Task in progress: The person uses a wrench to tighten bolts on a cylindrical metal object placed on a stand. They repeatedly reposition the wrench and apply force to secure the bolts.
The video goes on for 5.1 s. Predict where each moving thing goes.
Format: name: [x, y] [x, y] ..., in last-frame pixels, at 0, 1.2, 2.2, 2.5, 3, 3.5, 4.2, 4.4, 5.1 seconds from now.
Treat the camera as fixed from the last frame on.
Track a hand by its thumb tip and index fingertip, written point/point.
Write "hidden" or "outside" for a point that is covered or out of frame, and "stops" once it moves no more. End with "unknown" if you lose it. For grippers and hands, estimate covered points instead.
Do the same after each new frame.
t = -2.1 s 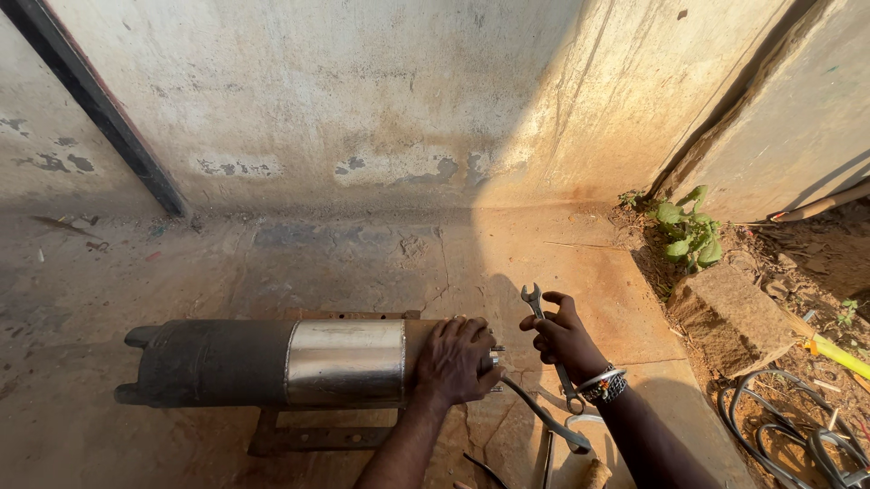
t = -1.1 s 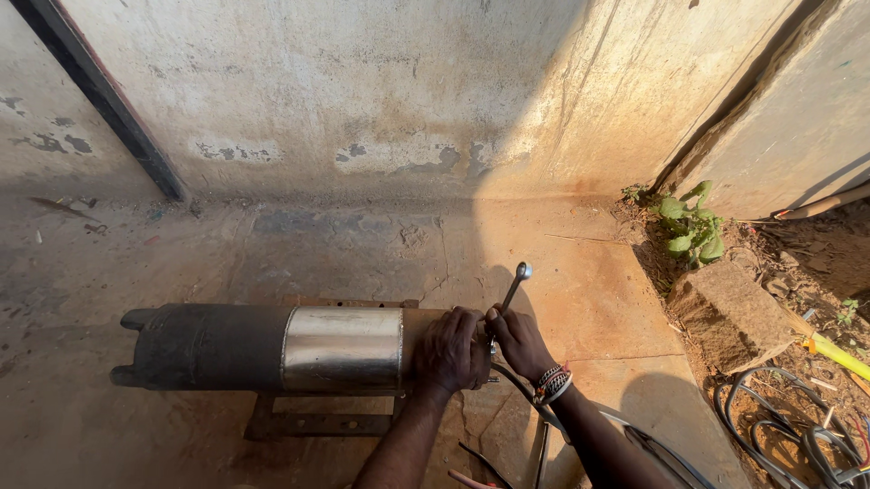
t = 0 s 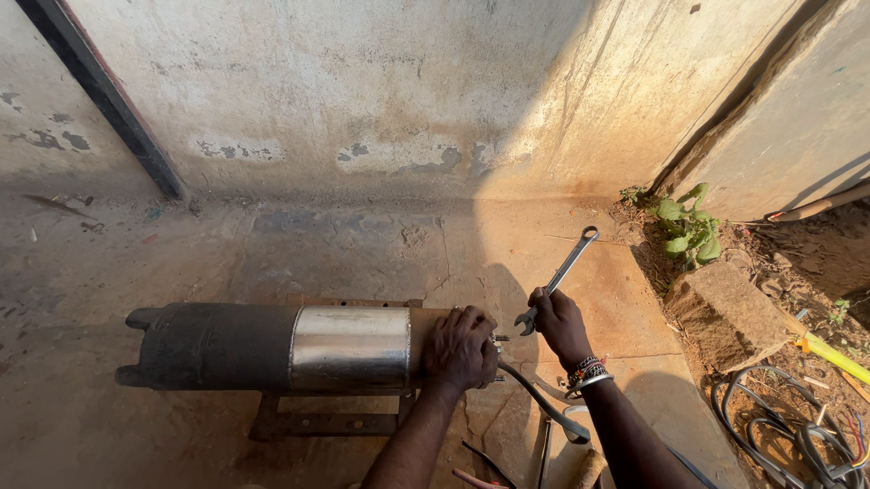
silver combination wrench: [557, 278] [587, 361] [581, 358] [581, 357] [572, 361] [574, 363] [569, 363] [573, 362] [610, 338]
left hand: [488, 342]/[490, 328] [496, 345]/[489, 327] [492, 342]/[487, 323] [498, 341]/[494, 326] [492, 342]/[494, 318] [495, 342]/[497, 312] [496, 332]/[489, 322] [493, 335]/[489, 320] [492, 321]/[491, 317]
right hand: [537, 290]/[532, 311] [583, 359]/[577, 360] [576, 355]/[571, 356] [576, 357]/[572, 358] [564, 361]/[561, 363] [563, 361]/[558, 364] [559, 364]/[556, 361] [561, 364]/[559, 361] [637, 314]/[609, 332]

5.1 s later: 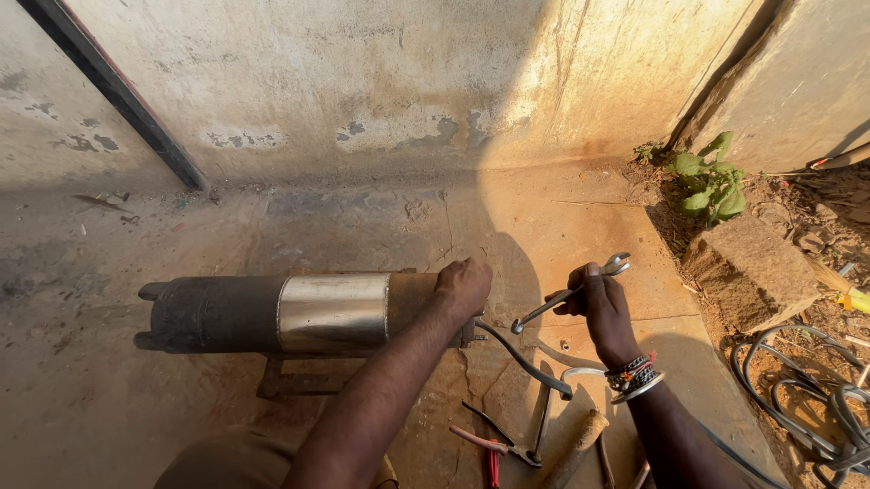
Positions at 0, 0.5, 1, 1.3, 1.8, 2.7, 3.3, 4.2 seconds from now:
silver combination wrench: [570, 292] [565, 290] [568, 295] [566, 297] [572, 299] [577, 304] [574, 306] [492, 258]
left hand: [469, 287]/[469, 284] [474, 285]/[473, 281] [473, 286]/[471, 279] [476, 288]/[475, 281] [476, 289]/[476, 284] [468, 303]/[466, 291] [480, 307]/[477, 289] [475, 329]/[459, 278]
right hand: [593, 266]/[571, 287] [573, 271]/[557, 291] [571, 276]/[559, 298] [569, 277]/[556, 300] [573, 281]/[562, 306] [574, 285]/[571, 314] [570, 286]/[565, 314] [493, 241]/[484, 261]

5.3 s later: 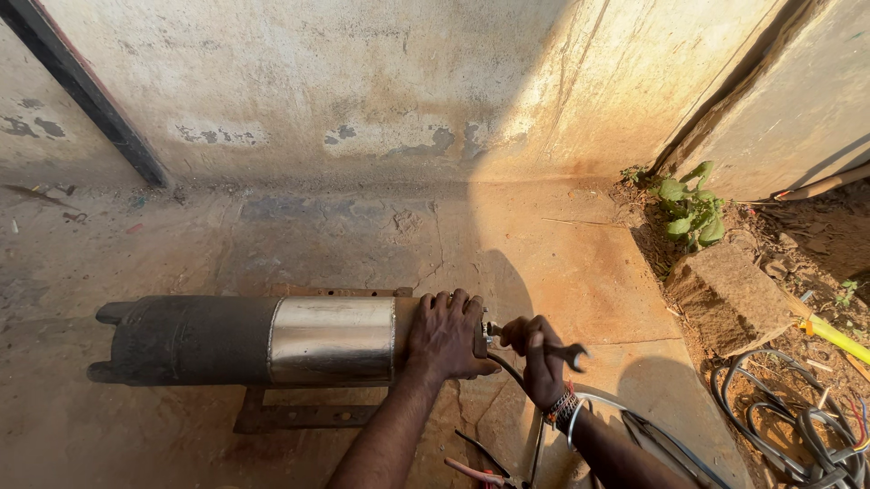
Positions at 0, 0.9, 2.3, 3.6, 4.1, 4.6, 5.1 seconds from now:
silver combination wrench: [537, 345] [548, 334] [499, 282] [562, 347] [566, 355] [564, 383] [585, 365]
left hand: [494, 376]/[473, 298] [492, 374]/[470, 300] [490, 374]/[475, 300] [483, 342]/[483, 316] [484, 342]/[485, 323] [481, 338]/[480, 317] [488, 338]/[488, 321]
right hand: [539, 324]/[527, 336] [552, 313]/[538, 333] [504, 240]/[499, 259] [546, 339]/[551, 355] [552, 339]/[555, 358] [542, 357]/[547, 331] [573, 338]/[559, 321]

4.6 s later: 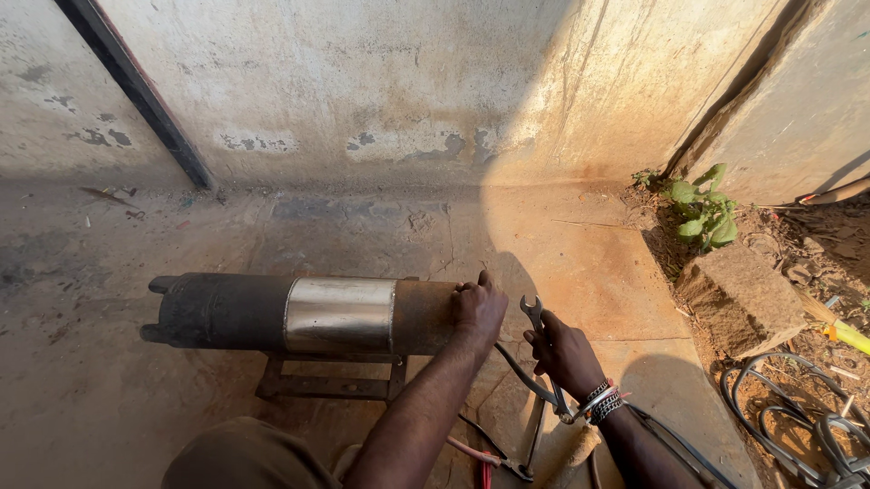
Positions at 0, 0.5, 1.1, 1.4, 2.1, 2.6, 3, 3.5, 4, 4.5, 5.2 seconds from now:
silver combination wrench: [548, 359] [561, 337] [589, 308] [587, 309] [585, 308] [593, 307] stops
right hand: [527, 333]/[535, 312] [550, 311]/[539, 297] [544, 307]/[535, 307] [543, 308]/[535, 309] [540, 306]/[530, 309] [548, 300]/[536, 303] stops

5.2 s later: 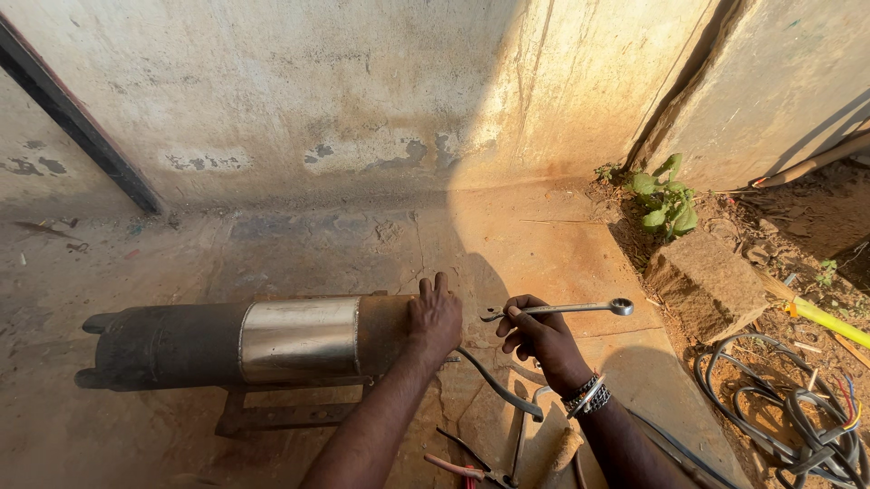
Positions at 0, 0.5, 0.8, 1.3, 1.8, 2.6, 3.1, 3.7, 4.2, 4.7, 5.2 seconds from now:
silver combination wrench: [557, 310] [556, 311] [554, 311] [552, 312] [550, 311] [553, 306] [509, 257] [463, 269] [494, 258] [459, 290] [484, 356]
left hand: [442, 326]/[447, 314] [441, 327]/[444, 321] [443, 325]/[447, 317] [445, 326]/[448, 315] [445, 329]/[447, 319] [451, 327]/[454, 321] [456, 338]/[444, 315] [456, 344]/[443, 305] [467, 371]/[449, 291] [469, 368]/[437, 276] [464, 365]/[442, 283]
right hand: [515, 308]/[508, 313] [512, 308]/[505, 314] [512, 310]/[504, 315] [511, 311]/[503, 317] [508, 310]/[502, 316] [526, 296]/[503, 305] [492, 254]/[482, 286] [451, 271]/[456, 302] [481, 260]/[480, 290] [451, 278]/[458, 300] [455, 342]/[460, 341]

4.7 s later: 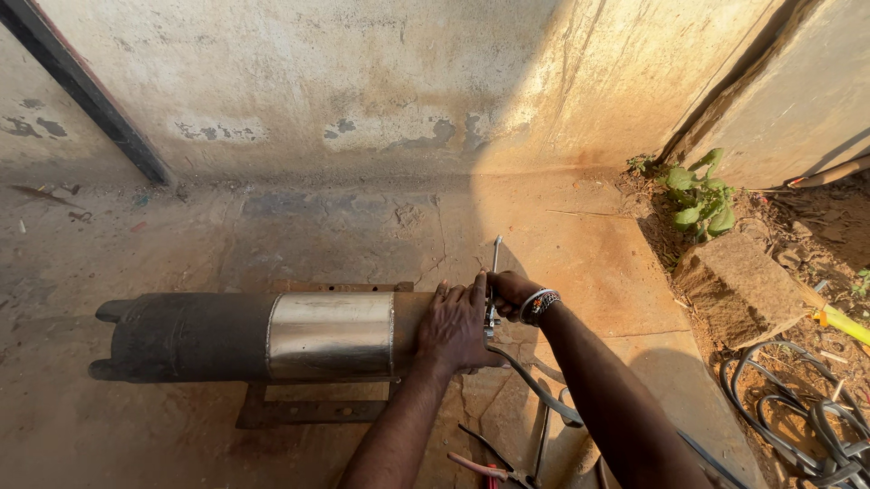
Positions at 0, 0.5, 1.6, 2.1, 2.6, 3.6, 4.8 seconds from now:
silver combination wrench: [492, 285] [530, 362] [515, 382] [505, 268] [491, 284] [517, 384] [534, 375]
left hand: [508, 371]/[474, 271] [500, 366]/[478, 279] [495, 359]/[481, 291] [503, 368]/[485, 300] [504, 366]/[486, 294] [507, 364]/[484, 288] [511, 368]/[484, 279]
right hand: [483, 271]/[492, 295] [500, 346]/[501, 343] [503, 348]/[504, 346] [498, 249]/[496, 281] [486, 272]/[485, 301] [504, 358]/[505, 345] [511, 357]/[508, 342]

